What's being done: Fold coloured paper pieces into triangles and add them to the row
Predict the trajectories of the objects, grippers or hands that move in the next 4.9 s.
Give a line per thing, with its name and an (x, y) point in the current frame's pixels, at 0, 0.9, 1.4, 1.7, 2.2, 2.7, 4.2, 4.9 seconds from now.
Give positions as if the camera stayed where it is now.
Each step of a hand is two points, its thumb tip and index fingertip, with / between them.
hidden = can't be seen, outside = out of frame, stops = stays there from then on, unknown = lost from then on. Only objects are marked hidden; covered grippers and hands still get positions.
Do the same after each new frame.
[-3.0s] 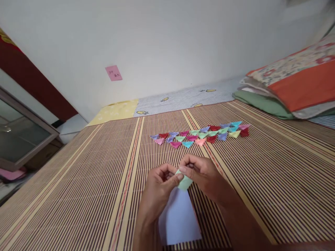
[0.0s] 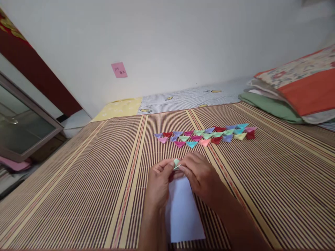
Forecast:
light green folded paper: (177, 165) (180, 166) (182, 167) (177, 163) (177, 163) (181, 163) (183, 167) (180, 168)
left hand: (179, 161)/(180, 161) (187, 166)/(191, 165) (185, 163)/(189, 168) (176, 158)/(179, 166) (175, 158)/(181, 167) (180, 160)/(186, 169) (184, 164)/(183, 172) (178, 161)/(178, 167)
right hand: (181, 164)/(180, 172) (184, 163)/(186, 169) (184, 161)/(186, 168) (183, 164)/(188, 170) (183, 166)/(183, 171) (182, 167)/(185, 176) (186, 158)/(186, 162) (185, 168)/(195, 179)

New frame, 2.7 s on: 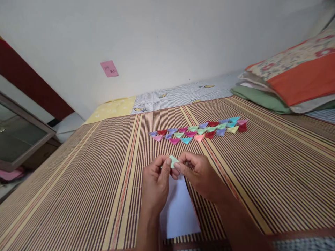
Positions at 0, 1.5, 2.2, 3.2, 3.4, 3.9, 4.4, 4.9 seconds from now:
left hand: (172, 157)/(178, 166) (176, 162)/(176, 170) (170, 159)/(171, 165) (173, 162)/(171, 166) (174, 162)/(171, 165) (173, 159)/(173, 165) (173, 159)/(176, 158) (175, 156)/(177, 155)
right hand: (175, 164)/(178, 173) (179, 155)/(179, 159) (178, 165)/(187, 175) (178, 162)/(183, 176) (179, 160)/(183, 173) (182, 156)/(182, 163) (179, 163)/(173, 157) (182, 160)/(171, 161)

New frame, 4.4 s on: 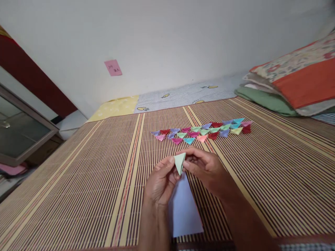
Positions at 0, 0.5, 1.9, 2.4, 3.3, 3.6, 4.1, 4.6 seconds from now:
light green folded paper: (180, 162) (180, 164) (173, 160) (171, 160) (168, 159) (171, 159) (170, 158) (172, 161)
left hand: (178, 158)/(180, 158) (180, 155)/(181, 155) (172, 155)/(171, 157) (171, 155)/(170, 157) (167, 154)/(166, 160) (171, 153)/(169, 160) (168, 154)/(168, 160) (174, 158)/(172, 162)
right hand: (183, 163)/(177, 156) (186, 160)/(175, 160) (177, 162)/(180, 168) (179, 162)/(177, 169) (175, 166)/(174, 169) (176, 163)/(177, 170) (174, 162)/(177, 172) (177, 159)/(176, 162)

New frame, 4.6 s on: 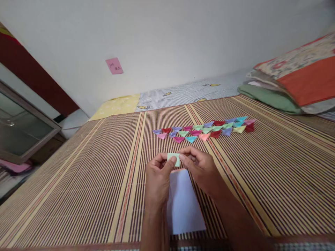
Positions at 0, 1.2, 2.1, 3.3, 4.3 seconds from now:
light green folded paper: (174, 159) (186, 157) (184, 162) (178, 158) (177, 156)
left hand: (176, 156)/(175, 160) (190, 161)/(186, 169) (181, 158)/(177, 157) (177, 162)/(175, 156) (177, 156)/(175, 156)
right hand: (179, 157)/(179, 160) (187, 148)/(187, 154) (183, 151)/(181, 151) (182, 162)/(181, 156) (180, 155)/(181, 158)

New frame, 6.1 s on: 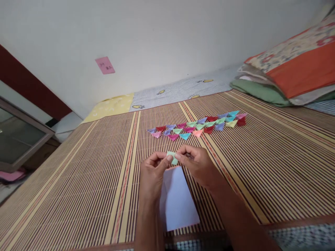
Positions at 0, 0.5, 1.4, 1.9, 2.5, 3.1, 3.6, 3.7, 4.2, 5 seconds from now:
light green folded paper: (173, 158) (182, 164) (175, 155) (170, 150) (167, 153) (168, 151) (168, 151) (168, 151) (169, 153) (170, 154)
left hand: (172, 155)/(170, 159) (183, 161)/(178, 165) (173, 158)/(172, 161) (172, 152)/(169, 146) (166, 156)/(164, 153) (162, 155)/(164, 151) (164, 153)/(164, 151) (165, 152)/(163, 152) (168, 153)/(164, 152) (173, 154)/(169, 156)
right hand: (174, 154)/(177, 161) (182, 158)/(189, 166) (176, 160)/(178, 164) (181, 152)/(176, 156) (173, 157)/(171, 156) (173, 156)/(173, 157) (172, 154)/(174, 156) (172, 153)/(173, 155) (171, 153)/(175, 154) (171, 155)/(178, 157)

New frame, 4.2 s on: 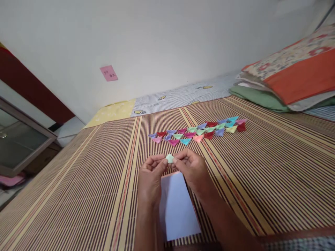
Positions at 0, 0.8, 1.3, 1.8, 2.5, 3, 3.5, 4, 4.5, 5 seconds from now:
left hand: (169, 158)/(165, 157) (173, 160)/(170, 161) (172, 159)/(167, 162) (171, 158)/(168, 161) (170, 159)/(168, 162) (171, 160)/(171, 164) (169, 157)/(173, 164) (173, 158)/(172, 161) (174, 159)/(171, 164) (168, 161)/(166, 162)
right hand: (171, 158)/(175, 159) (172, 160)/(179, 162) (174, 156)/(177, 167) (175, 157)/(177, 166) (173, 160)/(175, 166) (174, 161)/(175, 166) (176, 157)/(181, 165) (176, 157)/(179, 165) (174, 159)/(178, 170) (174, 164)/(169, 169)

